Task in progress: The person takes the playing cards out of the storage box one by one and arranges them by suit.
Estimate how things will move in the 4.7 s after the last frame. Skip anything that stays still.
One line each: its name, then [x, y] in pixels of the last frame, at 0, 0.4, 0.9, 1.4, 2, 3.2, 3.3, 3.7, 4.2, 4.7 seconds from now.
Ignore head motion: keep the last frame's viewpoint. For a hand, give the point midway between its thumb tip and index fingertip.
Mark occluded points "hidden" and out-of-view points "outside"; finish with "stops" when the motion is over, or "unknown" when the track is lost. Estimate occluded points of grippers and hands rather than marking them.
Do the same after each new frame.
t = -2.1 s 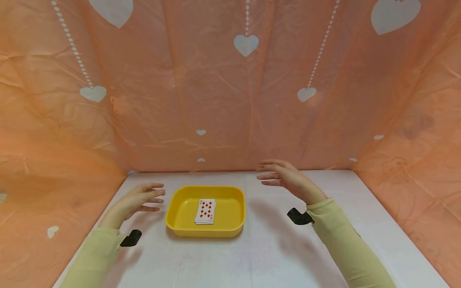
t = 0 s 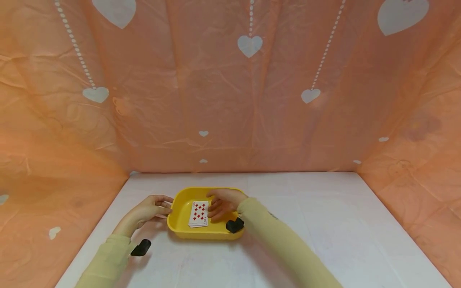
ten of diamonds card: [200, 213] [191, 213] [188, 216] [188, 219] [189, 216] [226, 177] [235, 174] [256, 177] [261, 190] [258, 201]
right hand: [206, 201] [198, 201] [194, 204] [190, 211] [192, 211] [229, 173] [237, 171] [260, 171] [262, 184] [258, 192]

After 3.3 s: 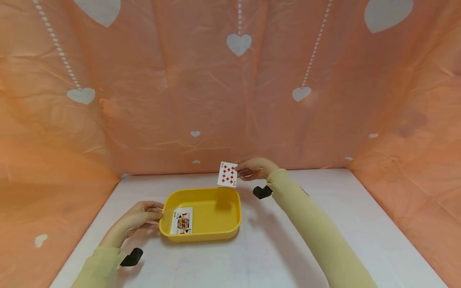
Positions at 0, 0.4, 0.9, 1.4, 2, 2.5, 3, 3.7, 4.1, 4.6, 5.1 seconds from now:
ten of diamonds card: [228, 174] [249, 176] [254, 189] [251, 200] stops
right hand: [230, 171] [253, 171] [255, 183] [252, 192] [252, 193] [253, 193] [256, 189] [236, 170] [213, 174] [193, 189] [184, 206]

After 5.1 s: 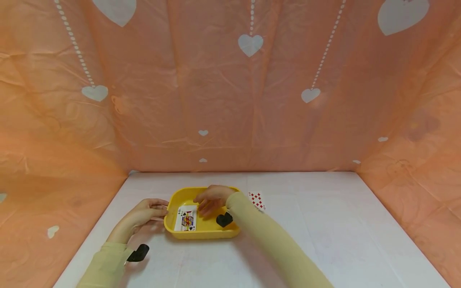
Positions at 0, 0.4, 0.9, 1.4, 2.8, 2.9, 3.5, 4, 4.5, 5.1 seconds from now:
king of spades card: [187, 219] [185, 220] [184, 220] [183, 220] [188, 221] [189, 220] [198, 215] [203, 206] [221, 187] [259, 179]
right hand: [191, 203] [189, 211] [188, 210] [187, 208] [192, 214] [192, 213] [199, 206] [204, 196] [224, 179] [261, 171]

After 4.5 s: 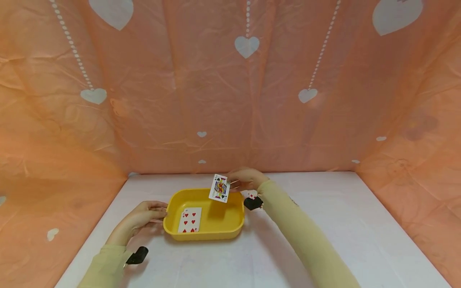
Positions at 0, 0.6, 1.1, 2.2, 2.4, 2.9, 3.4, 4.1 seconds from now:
king of spades card: [220, 188] [258, 180] hidden [279, 196] [279, 198] stops
right hand: [223, 180] [259, 172] unknown

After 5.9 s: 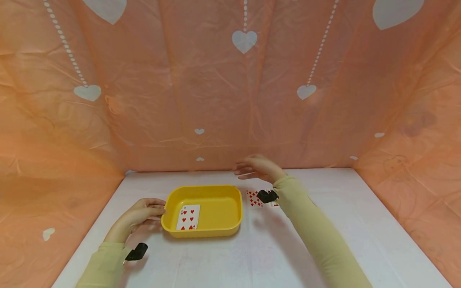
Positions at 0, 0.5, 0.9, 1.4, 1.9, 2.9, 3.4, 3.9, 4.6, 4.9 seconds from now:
six of hearts card: [189, 218] [189, 218] [189, 218] [189, 218] [187, 220] [187, 218] [187, 216] [190, 205] [212, 190] [232, 181]
right hand: [233, 162] [212, 171] [198, 187] [191, 197] [189, 203] [191, 211] [193, 208] [199, 202] [217, 180] [236, 171]

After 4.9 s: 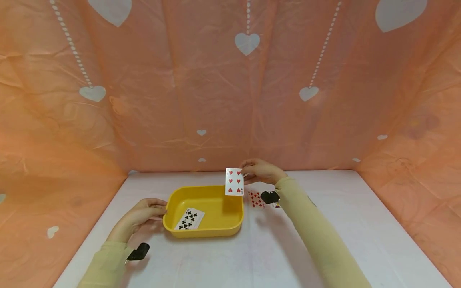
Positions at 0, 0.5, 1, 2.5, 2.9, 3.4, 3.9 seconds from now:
six of hearts card: [234, 182] [273, 180] [298, 192] [296, 198] stops
right hand: [237, 172] [274, 171] [297, 184] [297, 191] [296, 179] [265, 163] [220, 172]

